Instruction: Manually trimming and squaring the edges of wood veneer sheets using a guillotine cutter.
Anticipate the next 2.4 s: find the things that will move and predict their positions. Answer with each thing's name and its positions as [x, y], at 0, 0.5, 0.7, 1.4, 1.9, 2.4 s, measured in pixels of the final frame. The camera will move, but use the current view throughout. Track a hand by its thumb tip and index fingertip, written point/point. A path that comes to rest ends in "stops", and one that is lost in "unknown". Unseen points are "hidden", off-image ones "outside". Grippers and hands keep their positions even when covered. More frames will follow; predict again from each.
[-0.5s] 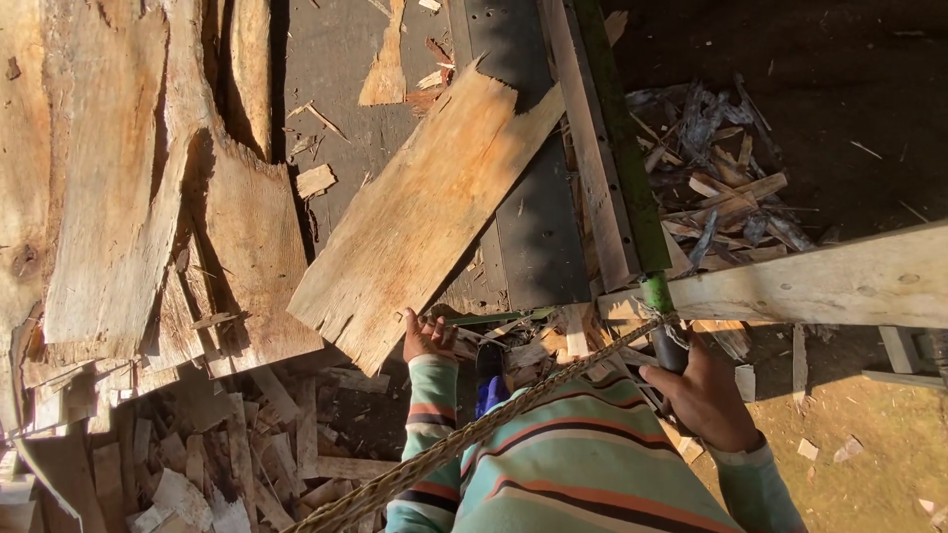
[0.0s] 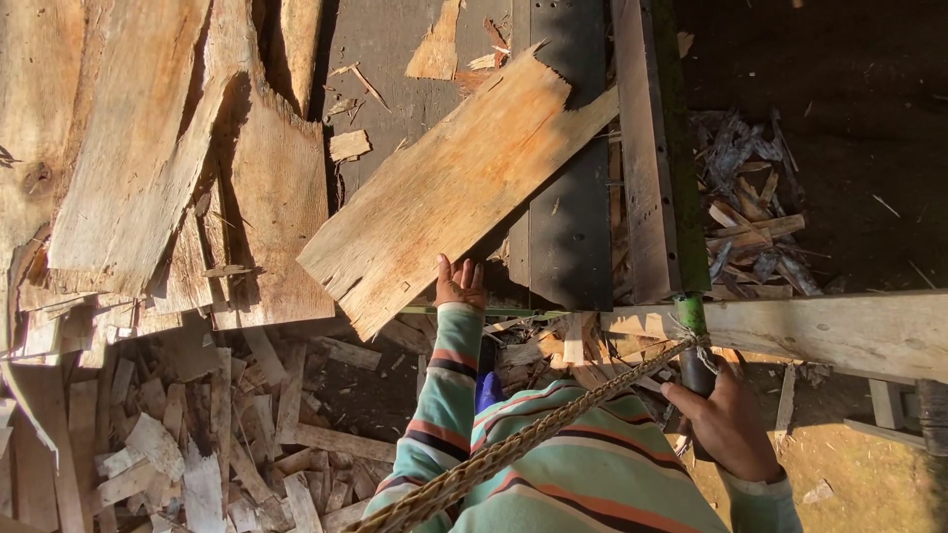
light brown wood veneer sheet: [444, 192] [429, 192] [452, 181] [474, 182] [462, 181] [506, 220]
green guillotine blade arm with handle: [664, 185] [666, 182] [670, 183] [720, 188] [658, 182] [667, 163]
left hand: [441, 255]/[463, 258] [431, 242]/[420, 234] [423, 229]/[430, 232] [419, 211]/[426, 213] [407, 211]/[413, 214] [466, 216]/[425, 203]
right hand: [670, 383]/[687, 380] [673, 391]/[693, 382] [678, 388]/[701, 389] [741, 400]/[771, 406] [661, 385]/[674, 400] [674, 373]/[685, 376]

